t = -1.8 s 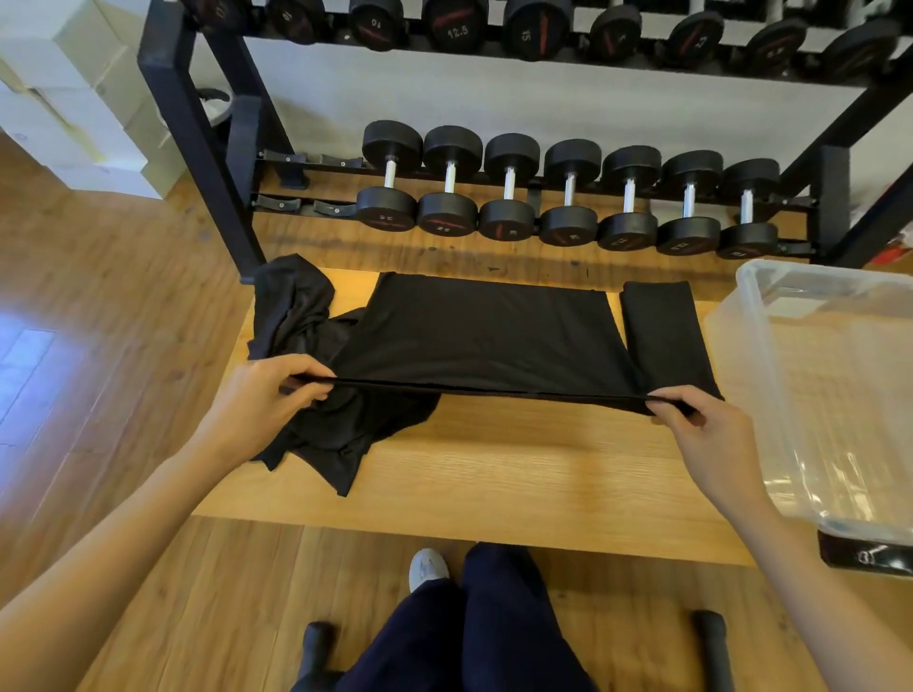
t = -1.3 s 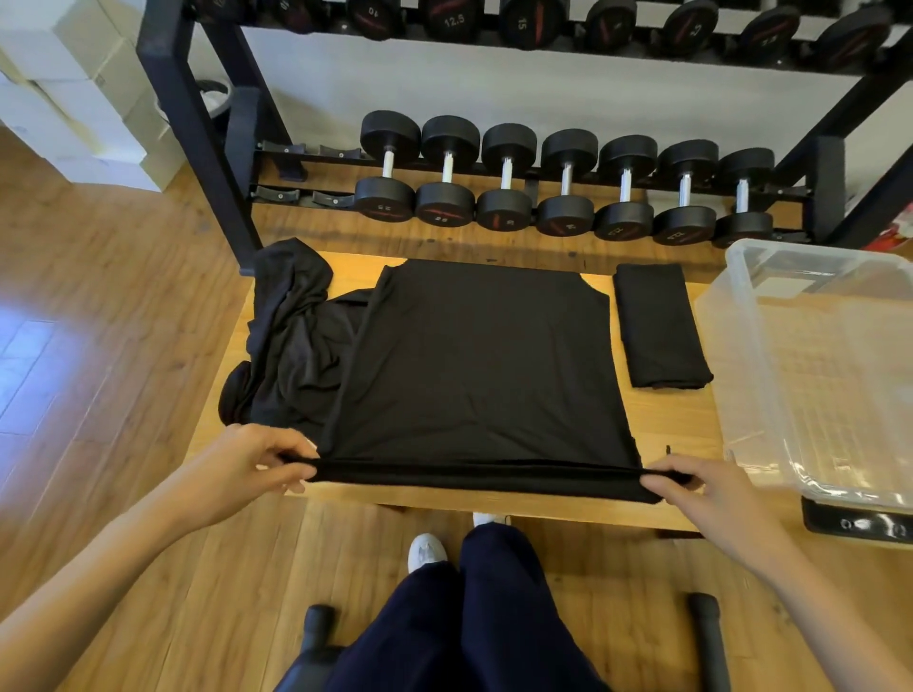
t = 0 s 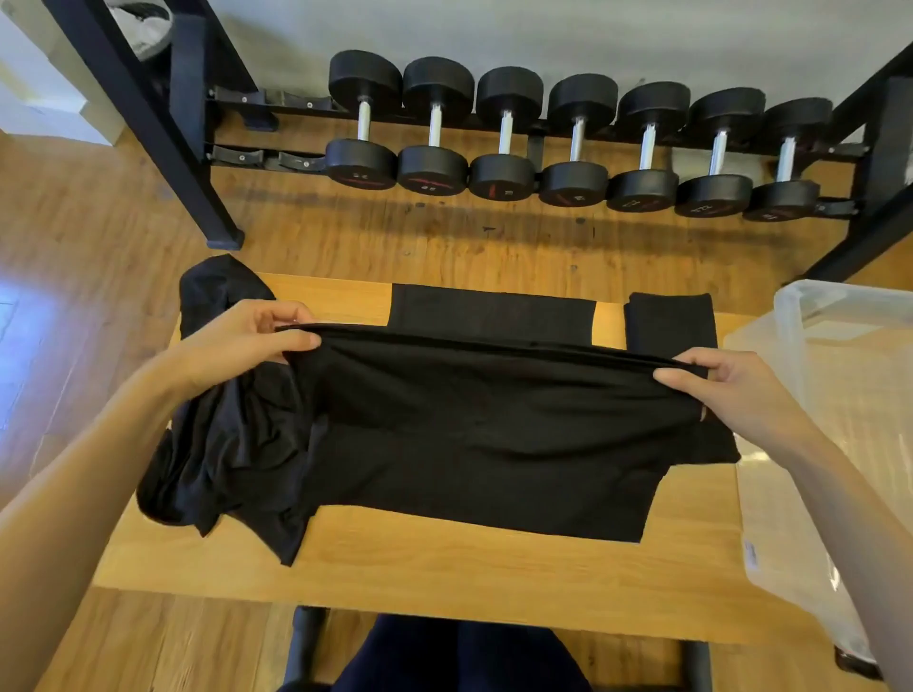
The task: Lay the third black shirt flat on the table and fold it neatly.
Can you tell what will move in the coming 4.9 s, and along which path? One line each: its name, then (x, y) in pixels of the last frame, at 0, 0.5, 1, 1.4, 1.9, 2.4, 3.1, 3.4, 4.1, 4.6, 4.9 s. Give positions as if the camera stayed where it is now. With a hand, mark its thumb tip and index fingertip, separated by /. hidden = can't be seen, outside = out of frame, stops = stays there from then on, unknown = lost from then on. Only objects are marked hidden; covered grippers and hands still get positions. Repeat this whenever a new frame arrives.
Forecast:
black sleeveless shirt: (492, 421) (487, 398) (483, 399) (483, 392) (484, 391) (483, 402) (475, 480) (474, 484) (479, 473) (477, 477) (474, 455)
left hand: (328, 340)/(326, 350) (355, 285)/(364, 289) (368, 282)/(348, 281) (335, 353)/(316, 318) (327, 461)/(314, 446) (314, 470)/(309, 479) (292, 583)/(289, 579) (305, 527)/(285, 511) (344, 387)/(333, 368) (324, 387)/(315, 384) (320, 342)/(305, 337)
right hand: (656, 370)/(650, 376) (614, 303)/(615, 313) (604, 306)/(626, 296) (625, 393)/(643, 375) (606, 481)/(623, 486) (625, 486)/(625, 491) (635, 591)/(640, 591) (642, 513)/(650, 507) (603, 390)/(616, 376) (620, 389)/(631, 384) (622, 350)/(632, 346)

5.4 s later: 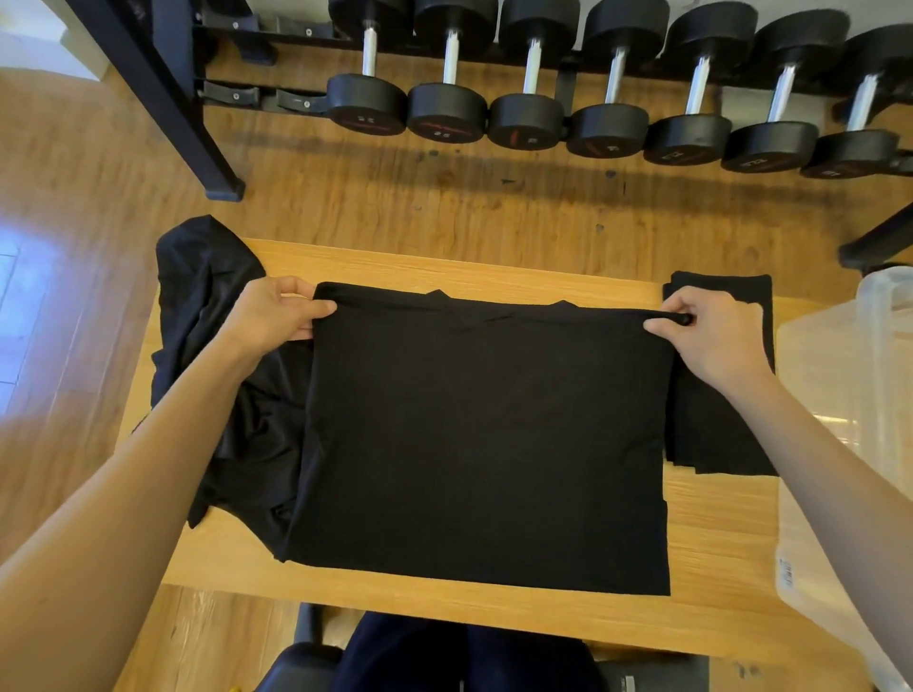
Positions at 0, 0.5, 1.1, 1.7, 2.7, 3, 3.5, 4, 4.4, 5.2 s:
black sleeveless shirt: (488, 439) (487, 432) (485, 430) (487, 432) (487, 438) (490, 443) (493, 429) (499, 400) (510, 378) (526, 353)
left hand: (334, 305)/(326, 302) (343, 293)/(336, 293) (435, 491)/(427, 436) (406, 545)/(403, 485) (300, 573)/(312, 545) (306, 551)/(314, 538) (296, 478)/(311, 479) (322, 416)/(316, 418) (363, 340)/(356, 336) (540, 388)/(535, 380)
right hand: (646, 315)/(659, 312) (642, 307)/(655, 302) (522, 476)/(545, 427) (554, 541)/(581, 488) (638, 603)/(636, 573) (652, 585)/(646, 574) (674, 490)/(667, 481) (680, 398)/(677, 396) (687, 332)/(682, 332) (553, 380)/(551, 355)

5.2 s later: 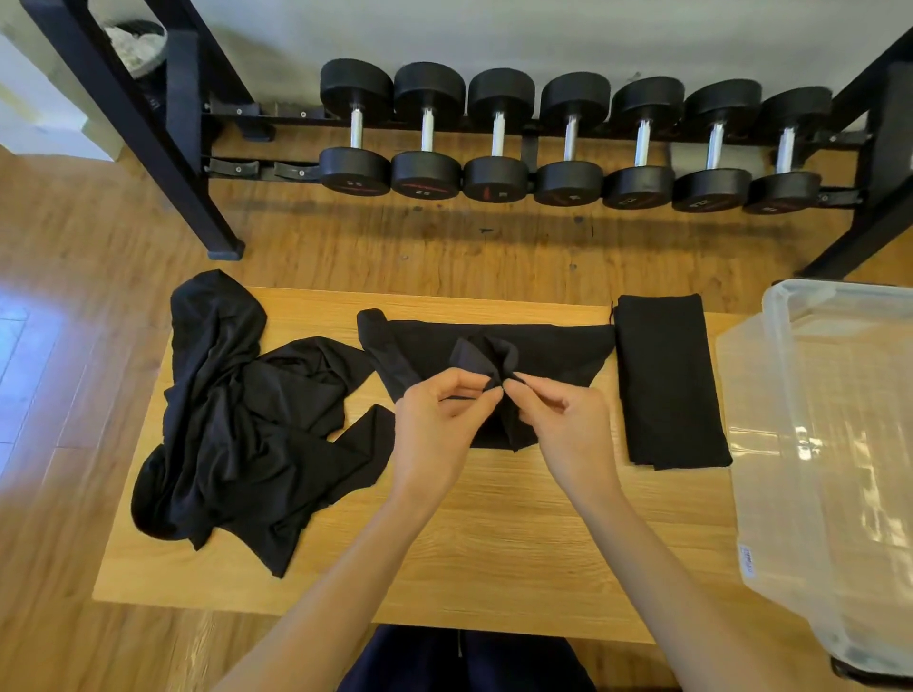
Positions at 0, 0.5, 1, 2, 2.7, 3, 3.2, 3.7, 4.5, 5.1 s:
black sleeveless shirt: (488, 364) (489, 361) (499, 378) (497, 304) (491, 324) (506, 340) (501, 328) (532, 177) (494, 388) (501, 427)
left hand: (499, 390)/(495, 383) (483, 400)/(497, 380) (457, 344)/(488, 352) (401, 222)/(398, 202) (355, 186)/(309, 114) (358, 252)/(359, 242) (365, 212)/(359, 220) (398, 77)/(412, 67) (407, 473)/(417, 454) (411, 556)/(419, 538)
right hand: (510, 384)/(509, 364) (506, 396)/(507, 375) (521, 409)/(521, 387) (626, 336)/(616, 311) (750, 210)/(727, 178) (735, 217)/(722, 174) (714, 202)/(700, 179) (720, 82)/(707, 64) (578, 468)/(564, 452) (586, 568)/(575, 551)

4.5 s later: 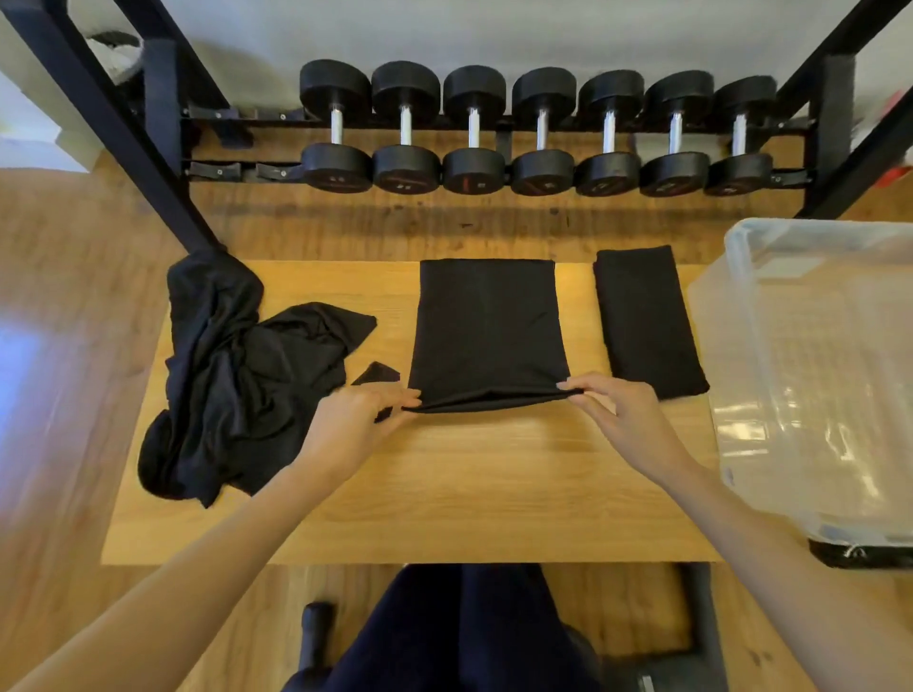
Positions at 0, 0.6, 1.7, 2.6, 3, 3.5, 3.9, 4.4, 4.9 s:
black sleeveless shirt: (488, 335) (496, 378) (496, 385) (496, 385) (496, 385) (496, 385) (498, 384) (496, 363) (496, 350)
left hand: (411, 415)/(419, 398) (419, 494)/(425, 483) (465, 411)/(461, 374) (463, 328)/(444, 287) (460, 393)/(460, 351) (447, 524)/(447, 499) (437, 505)/(436, 504) (438, 415)/(432, 421) (449, 380)/(429, 374)
right hand: (570, 398)/(556, 387) (583, 501)/(572, 486) (526, 414)/(541, 375) (514, 320)/(524, 287) (525, 389)/(524, 348) (541, 504)/(530, 485) (542, 515)/(536, 491) (551, 462)/(545, 451) (551, 365)/(548, 378)

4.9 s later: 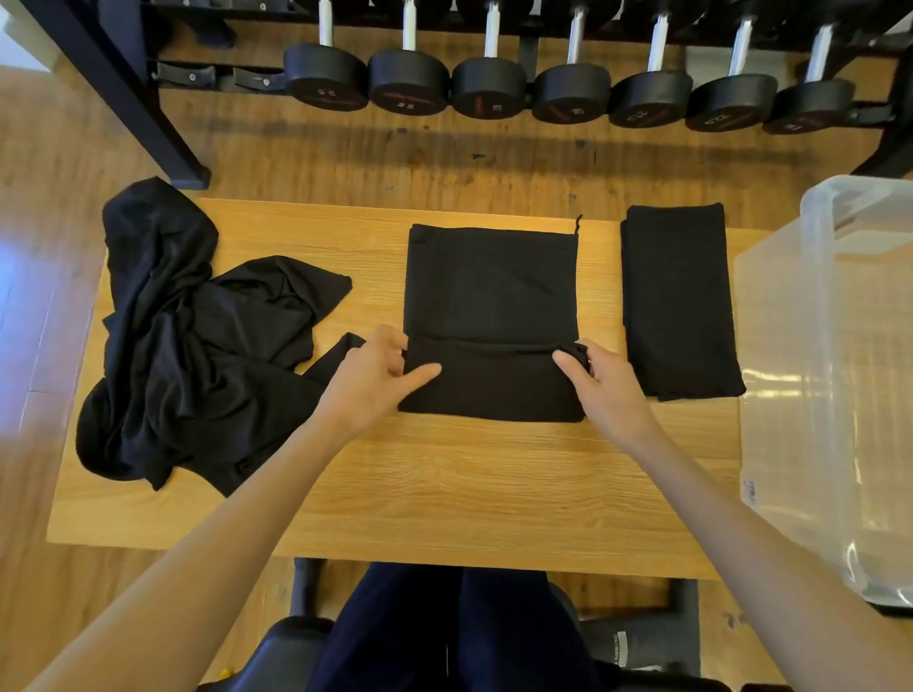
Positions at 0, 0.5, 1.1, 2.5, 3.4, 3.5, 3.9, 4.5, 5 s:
black sleeveless shirt: (492, 322) (493, 327) (490, 318) (494, 321) (491, 362) (492, 365) (487, 364) (487, 364) (509, 380)
left hand: (432, 359)/(411, 348) (414, 348)/(401, 355) (441, 370)/(454, 333) (427, 248)/(418, 246) (411, 397)/(424, 383) (411, 402)/(421, 393) (463, 375)/(467, 329) (428, 364)/(393, 309) (443, 362)/(435, 351)
right hand: (556, 347)/(552, 359) (556, 338)/(569, 340) (526, 370)/(515, 332) (551, 245)/(555, 243) (570, 389)/(553, 372) (574, 395)/(555, 378) (497, 378)/(486, 328) (547, 358)/(565, 314) (559, 397)/(579, 394)

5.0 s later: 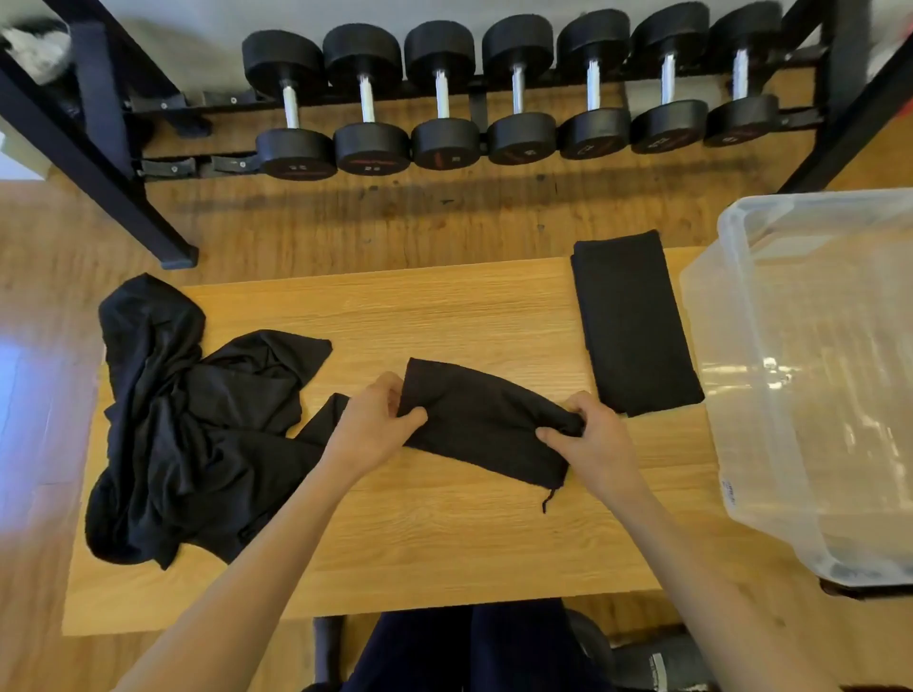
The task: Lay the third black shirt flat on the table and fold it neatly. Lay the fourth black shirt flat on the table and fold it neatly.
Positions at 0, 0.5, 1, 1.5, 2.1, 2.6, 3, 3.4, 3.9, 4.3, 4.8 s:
black sleeveless shirt: (485, 422) (625, 491) (685, 533) (695, 533) (671, 500) (671, 500) (671, 500) (671, 500) hidden hidden hidden
black shirt: (197, 428) (197, 428) (197, 428) (197, 428) (197, 428) (197, 428) (197, 428) (197, 428) (203, 431) (211, 428) (226, 415)
left hand: (424, 411)/(416, 401) (581, 408)/(589, 413) (641, 431)/(671, 434) (627, 446)/(680, 426) (621, 483)/(666, 456) (496, 427)/(516, 396) (334, 406)/(346, 369) (195, 447)/(184, 405) (166, 490)/(135, 458) (175, 492)/(168, 469) (253, 470)/(277, 471)
right hand: (538, 431)/(555, 426) (647, 530)/(670, 534) (691, 574)/(715, 588) (699, 578)/(739, 579) (642, 559)/(673, 529) (523, 461)/(528, 429) (364, 428)/(373, 397) (254, 429)/(247, 395) (208, 444)/(216, 435) (242, 369)/(246, 390) (283, 354)/(289, 375)

